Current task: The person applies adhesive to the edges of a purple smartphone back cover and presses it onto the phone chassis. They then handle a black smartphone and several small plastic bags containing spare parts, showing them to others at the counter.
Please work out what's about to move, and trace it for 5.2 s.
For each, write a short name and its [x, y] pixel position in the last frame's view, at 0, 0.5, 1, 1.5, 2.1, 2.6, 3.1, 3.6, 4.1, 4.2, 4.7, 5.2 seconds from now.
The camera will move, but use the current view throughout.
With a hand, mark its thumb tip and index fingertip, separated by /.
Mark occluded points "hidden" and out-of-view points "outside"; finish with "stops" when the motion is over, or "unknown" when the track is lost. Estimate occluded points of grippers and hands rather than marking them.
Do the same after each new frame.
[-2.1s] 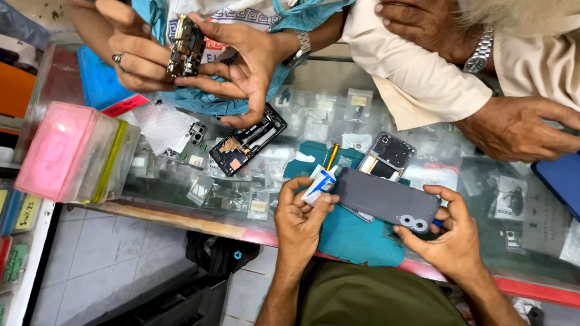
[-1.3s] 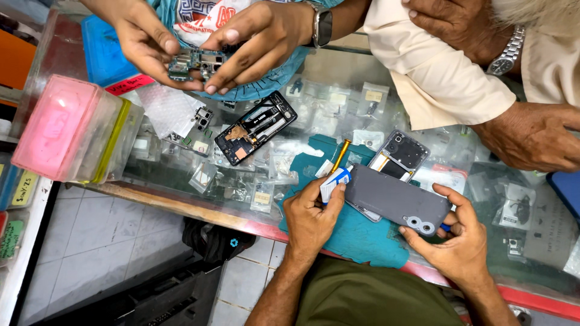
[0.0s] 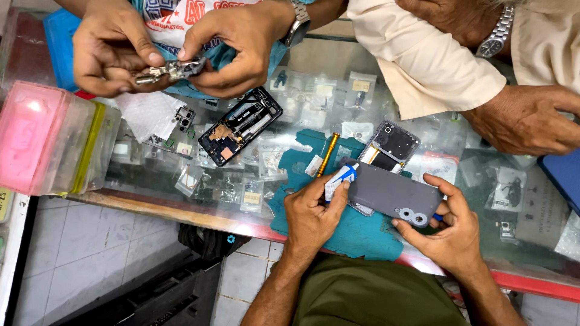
purple phone back cover with grey inside: [394, 195] [387, 194] [386, 195] [386, 195] [383, 196] stops
blue and white adhesive tube: [340, 181] [350, 184] [360, 187] [371, 190] [382, 195] [393, 199] [406, 204] [413, 208] [414, 213] [414, 213] [410, 220] [409, 228]
left hand: [346, 183]/[341, 171] [354, 186]/[350, 174] [364, 190]/[361, 177] [375, 193]/[371, 182] [386, 200]/[382, 186] [395, 202]/[392, 189] [410, 210]/[407, 194] [417, 214]/[415, 198] [418, 217]/[415, 202] [418, 219]/[415, 203] [414, 225]/[411, 210] [411, 233]/[411, 218]
right hand: [398, 222]/[427, 176] [396, 224]/[427, 176] [395, 225]/[424, 176] [396, 227]/[426, 178] [394, 228]/[422, 179] [395, 229]/[422, 176] [400, 230]/[425, 176] [399, 230]/[426, 176] [400, 230]/[424, 175] [401, 230]/[426, 175] stops

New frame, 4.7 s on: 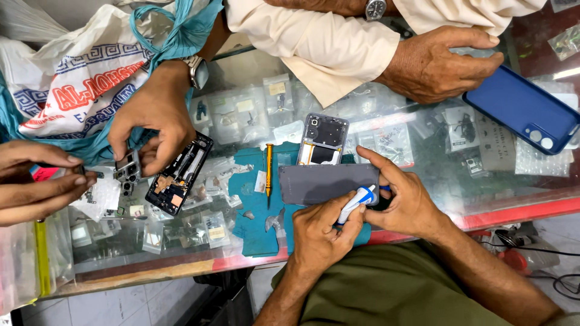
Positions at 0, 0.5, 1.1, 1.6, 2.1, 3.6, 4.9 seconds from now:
blue and white adhesive tube: [356, 203] [359, 211] [356, 218] [347, 220] [331, 221] [291, 225] [262, 223]
left hand: [361, 205]/[353, 192] [363, 214]/[356, 200] [361, 222]/[355, 205] [353, 223]/[347, 210] [337, 222]/[330, 210] [296, 225]/[289, 216] [267, 224]/[261, 215]
right hand: [364, 211]/[362, 147] [365, 208]/[361, 144] [362, 208]/[361, 144] [367, 208]/[359, 146] [357, 206]/[357, 146] [354, 209]/[352, 149] [351, 209]/[354, 151]

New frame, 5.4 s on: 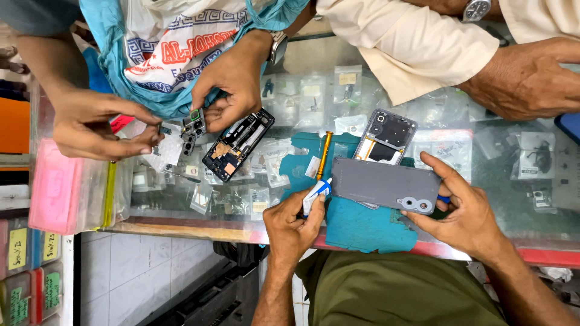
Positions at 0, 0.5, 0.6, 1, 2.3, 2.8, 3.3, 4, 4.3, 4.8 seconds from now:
purple phone back cover with grey inside: [386, 186] [387, 187] [387, 188] [391, 189] [342, 215] stops
blue and white adhesive tube: [316, 195] [316, 183] [317, 182] [312, 172] [292, 163] [293, 164] [293, 166] [293, 164] [291, 174] [268, 176]
small blue tube cap: [444, 199] [443, 199] [443, 199] [443, 201] [338, 147] [337, 149] [338, 150] [338, 153] [338, 155] [289, 158]
left hand: [321, 196]/[316, 187] [321, 184]/[315, 175] [322, 183]/[316, 172] [318, 176]/[312, 164] [286, 163]/[296, 154] [289, 163]/[297, 154] [288, 165]/[298, 156] [288, 165]/[295, 156] [293, 172]/[290, 166] [269, 174]/[255, 167]
right hand: [407, 213]/[423, 152] [408, 214]/[423, 155] [408, 214]/[423, 154] [410, 216]/[430, 151] [339, 159]/[330, 151] [337, 162]/[330, 153] [340, 163]/[333, 153] [336, 164]/[334, 151] [334, 166]/[335, 156] [404, 225]/[413, 138]

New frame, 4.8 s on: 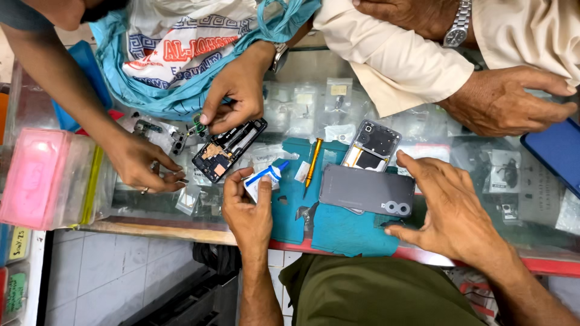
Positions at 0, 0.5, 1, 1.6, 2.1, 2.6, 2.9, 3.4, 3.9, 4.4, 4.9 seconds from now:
purple phone back cover with grey inside: [367, 190] [396, 225] [339, 204] [352, 202] [461, 198] [457, 192] [459, 192] [459, 190] [457, 189] [451, 187] [440, 185]
smartphone chassis: [369, 156] [369, 156] [369, 156] [397, 182] [456, 185] [447, 194] hidden hidden hidden hidden hidden
left hand: [265, 179]/[252, 171] [292, 209]/[278, 178] [285, 193]/[341, 169] [303, 193]/[350, 174] [413, 223]/[418, 189] [424, 217]/[431, 186] [423, 217]/[432, 188] [423, 216]/[432, 187] [423, 215]/[433, 187] [422, 213]/[431, 185] [421, 213]/[429, 183]
right hand: [391, 234]/[402, 152] [418, 234]/[426, 171] [403, 189]/[413, 121] [412, 145]/[412, 151] [464, 145]/[419, 146] [472, 147]/[416, 150] [478, 148]/[419, 149] [475, 150]/[419, 148] [465, 151]/[418, 148] [439, 168]/[417, 147] [433, 169]/[415, 147]

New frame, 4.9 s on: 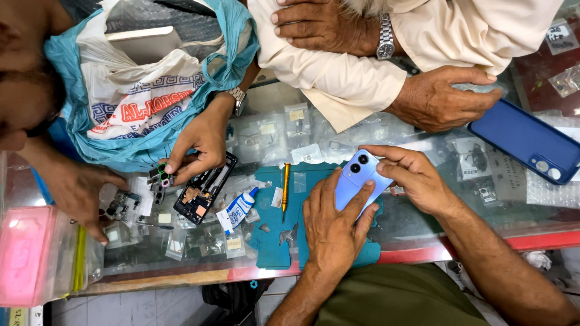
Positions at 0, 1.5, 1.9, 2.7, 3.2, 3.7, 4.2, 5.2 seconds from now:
purple phone back cover with grey inside: [357, 184] [352, 187] [355, 185] [351, 183] [350, 188] [355, 195] [360, 194] [370, 187]
smartphone chassis: hidden hidden hidden [351, 180] [350, 185] [355, 192] [360, 191] hidden
left hand: [376, 211]/[373, 182] [375, 214]/[371, 183] [371, 218]/[369, 183] [319, 194]/[317, 183] [317, 193]/[314, 184] [323, 195]/[321, 186] [329, 189]/[327, 183] [328, 184]/[334, 170]
right hand: [379, 169]/[361, 151] [375, 169]/[359, 153] [375, 174]/[365, 151] [399, 157]/[391, 148] [388, 171]/[391, 159] [379, 183]/[383, 176] [370, 182]/[374, 173] [380, 170]/[383, 166]

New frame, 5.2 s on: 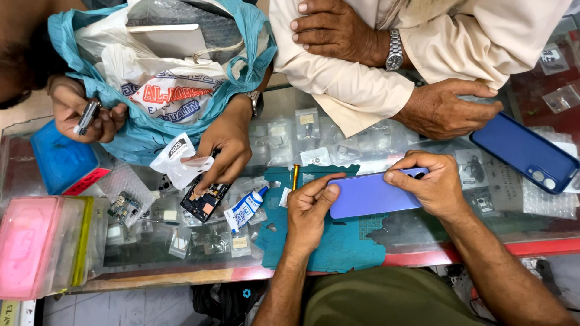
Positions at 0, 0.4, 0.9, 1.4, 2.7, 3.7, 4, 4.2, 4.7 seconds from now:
purple phone back cover with grey inside: [377, 193] [380, 176] [381, 197] [378, 195] [374, 210] [379, 206] [372, 196] [376, 202] [364, 199]
left hand: [337, 187]/[343, 175] [333, 181]/[336, 164] [342, 176]/[349, 162] [346, 178]/[349, 161] [345, 180]/[348, 170] [357, 194]/[353, 180] [348, 186]/[343, 174] [351, 193]/[343, 180] [337, 186]/[333, 183]
right hand: [386, 177]/[389, 174] [397, 163]/[400, 159] [376, 162]/[367, 156] [382, 161]/[376, 152] [378, 178]/[369, 171] [376, 192]/[369, 181] [379, 201]/[378, 182] [384, 201]/[384, 188] [400, 198]/[394, 185]

